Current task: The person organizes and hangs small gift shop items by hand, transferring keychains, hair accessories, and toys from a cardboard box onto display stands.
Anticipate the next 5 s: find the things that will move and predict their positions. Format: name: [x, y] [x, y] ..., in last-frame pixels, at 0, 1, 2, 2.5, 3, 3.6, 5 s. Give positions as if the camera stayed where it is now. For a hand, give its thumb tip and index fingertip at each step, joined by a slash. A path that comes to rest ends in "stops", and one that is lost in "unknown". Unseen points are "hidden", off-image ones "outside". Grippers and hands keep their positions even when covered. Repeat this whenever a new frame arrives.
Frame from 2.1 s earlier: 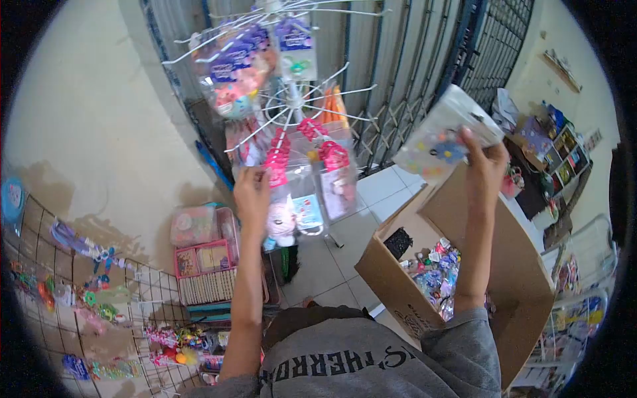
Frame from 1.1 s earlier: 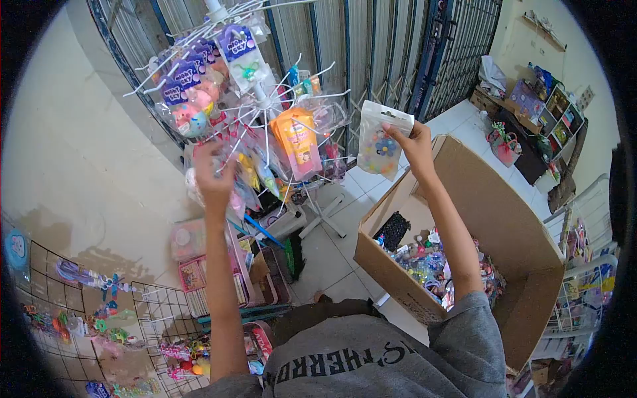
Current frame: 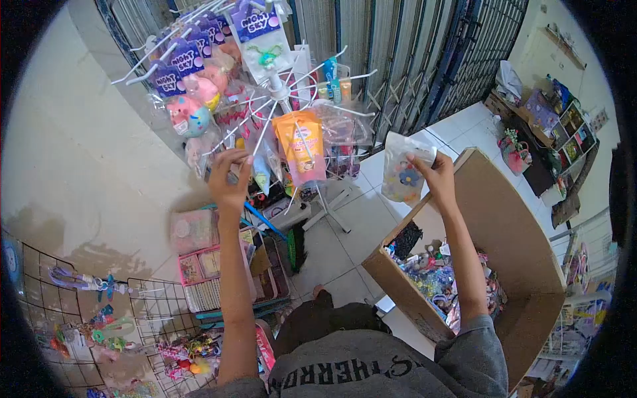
white pouch of colorful hair accessories: [407, 169] [377, 195] [381, 197] [379, 198] [367, 206] [357, 185] [327, 145]
left hand: [249, 159]/[245, 154] [249, 160]/[253, 152] [213, 154]/[217, 150] [244, 170]/[245, 166] [327, 165]/[331, 148] [303, 175]/[305, 159] [350, 190]/[341, 162]
right hand: [412, 157]/[412, 156] [383, 185]/[383, 180] [386, 189]/[386, 186] [383, 190]/[385, 186] [370, 197]/[369, 191] [360, 173]/[358, 167] [323, 111]/[326, 116]

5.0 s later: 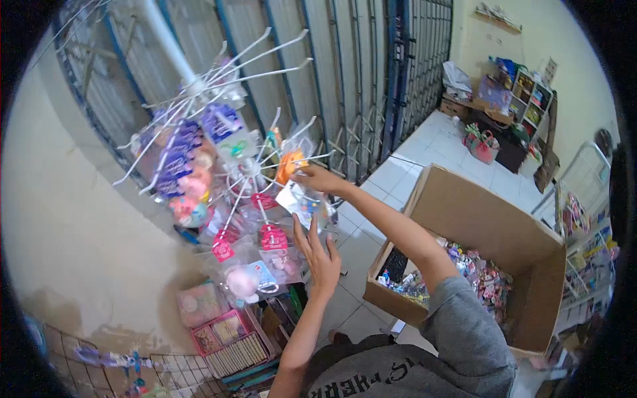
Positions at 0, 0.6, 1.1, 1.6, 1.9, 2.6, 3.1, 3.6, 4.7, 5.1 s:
long packet of blue beads: hidden hidden hidden [446, 262] [466, 250] [359, 342] outside outside outside outside
blue charm packet with purple header: hidden hidden hidden [474, 251] [490, 238] [454, 277] outside [219, 389] [212, 379] [206, 382]
left hand: [329, 238]/[315, 218] [441, 234]/[447, 227] [435, 285]/[435, 273] [447, 259]/[450, 255] [465, 241]/[465, 237] [309, 379]/[307, 370] outside outside outside outside
right hand: [291, 178]/[295, 180] [473, 233]/[470, 231] [455, 290]/[454, 270] [471, 265]/[471, 238] [494, 254]/[488, 228] [474, 301]/[451, 251] outside [213, 386]/[208, 383] [206, 376]/[196, 366] [205, 386]/[193, 376]

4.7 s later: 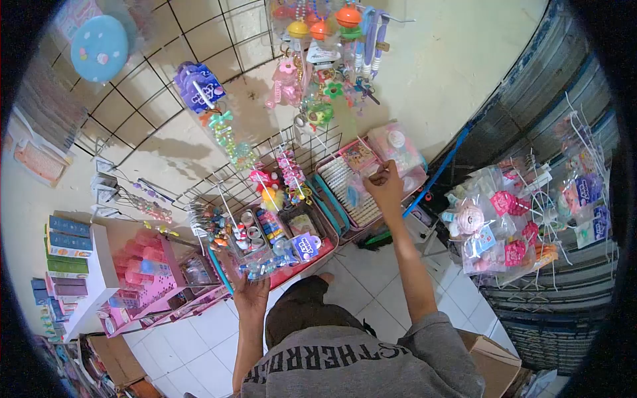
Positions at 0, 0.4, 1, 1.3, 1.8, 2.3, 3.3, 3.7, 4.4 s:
long packet of blue beads: [281, 257] [267, 275] [259, 278] [261, 275] [261, 274] [263, 272] [276, 281] [277, 278] [278, 274]
blue charm packet with purple header: [360, 186] [353, 178] [344, 175] [341, 173] [343, 173] [347, 169] [349, 178] [351, 176] [343, 178]
left hand: [242, 273]/[247, 265] [232, 294]/[236, 289] [226, 299]/[230, 293] [227, 298]/[231, 291] [227, 296]/[230, 290] [229, 294]/[232, 288] [243, 287]/[249, 279] stops
right hand: [363, 178]/[375, 168] [346, 176]/[360, 162] [340, 176]/[353, 163] [337, 176]/[349, 161] [338, 172]/[355, 152] [343, 169]/[359, 148] [360, 182]/[366, 164] [356, 175]/[361, 156] [349, 172]/[349, 166]

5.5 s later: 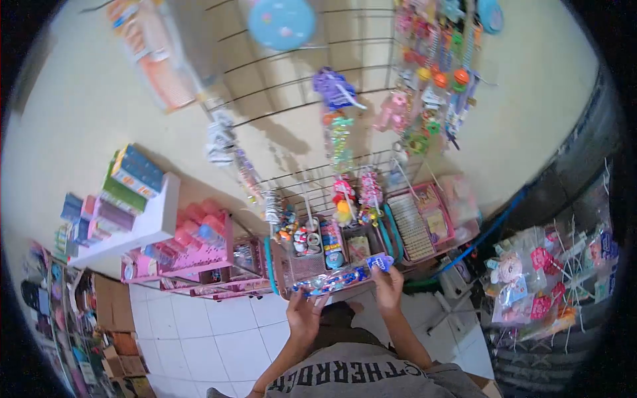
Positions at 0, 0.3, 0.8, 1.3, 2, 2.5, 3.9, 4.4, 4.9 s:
long packet of blue beads: [340, 279] [358, 255] [367, 170] [360, 160] hidden hidden [348, 139] stops
pink plush keychain: hidden hidden hidden hidden hidden outside hidden [392, 381] [327, 315]
mint charm packet with purple header: hidden hidden hidden hidden hidden hidden outside [354, 328] [290, 310]
left hand: [300, 292]/[301, 287] [287, 300]/[288, 294] [336, 150]/[328, 118] [351, 119]/[353, 97] [525, 325]/[524, 302] outside [497, 392]/outside [360, 299]/[376, 309] [292, 284]/[308, 295]
right hand: [375, 268]/[373, 264] [372, 246]/[370, 238] [371, 128]/[364, 122] [361, 122]/[353, 118] [490, 393]/[503, 378] outside unknown

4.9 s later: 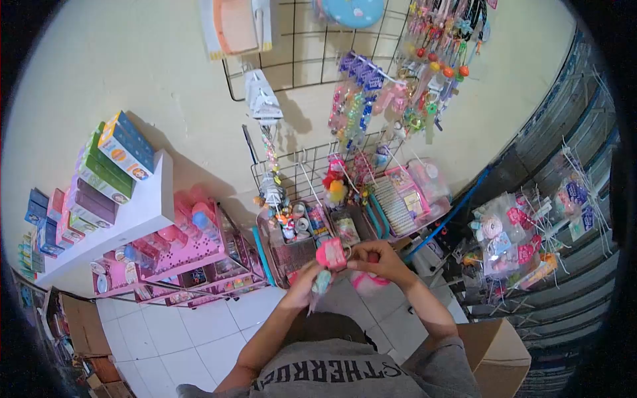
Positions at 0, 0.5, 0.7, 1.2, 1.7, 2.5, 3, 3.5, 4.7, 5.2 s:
pink plush keychain: [364, 279] [366, 277] [367, 275] [354, 228] [339, 208] [330, 203] stops
mint charm packet with purple header: [320, 286] [334, 280] [337, 279] [302, 254] [310, 245] [339, 229] [433, 237] [407, 195] [382, 155] [382, 155]
left hand: [320, 257]/[335, 266] [344, 251]/[348, 258] [349, 252]/[348, 254] [297, 238]/[308, 244] [294, 238]/[302, 240] [311, 233]/[312, 224] [285, 227]/[287, 221] [348, 226]/[351, 217] outside outside
right hand: [350, 266]/[373, 263] [359, 269]/[377, 271] [364, 257]/[369, 258] [362, 205]/[356, 206] [346, 181]/[340, 183] [344, 231]/[346, 223] [420, 238]/[424, 233] [413, 198]/[414, 197] [405, 236]/[409, 230] [506, 374]/[509, 369]

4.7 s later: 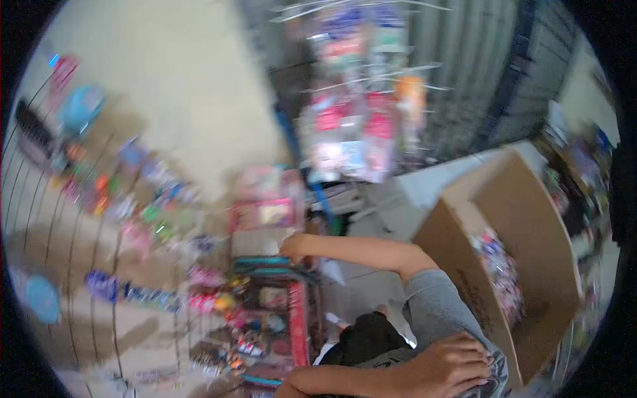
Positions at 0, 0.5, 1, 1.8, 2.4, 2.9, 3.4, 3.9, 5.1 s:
mint charm packet with purple header: hidden hidden hidden [524, 213] [335, 308] [256, 357] [269, 383] [265, 395] [249, 310]
green figure keychain with white tag: hidden hidden hidden hidden [434, 248] [243, 369] [263, 374] [257, 386] hidden
left hand: [487, 383]/[489, 374] outside/[530, 397] [501, 213]/[501, 210] [503, 219]/[500, 220] [342, 321]/[348, 280] [254, 362]/[261, 346] [270, 388]/[270, 376] [266, 397]/[263, 389] [263, 355]/[238, 354]
right hand: [292, 260]/[289, 250] [510, 205]/[506, 198] [469, 249]/[465, 239] [523, 224]/[523, 210] [454, 257]/[403, 161] [231, 338]/[182, 308] [244, 362]/[233, 356] [238, 375]/[235, 372] [252, 303]/[246, 296]

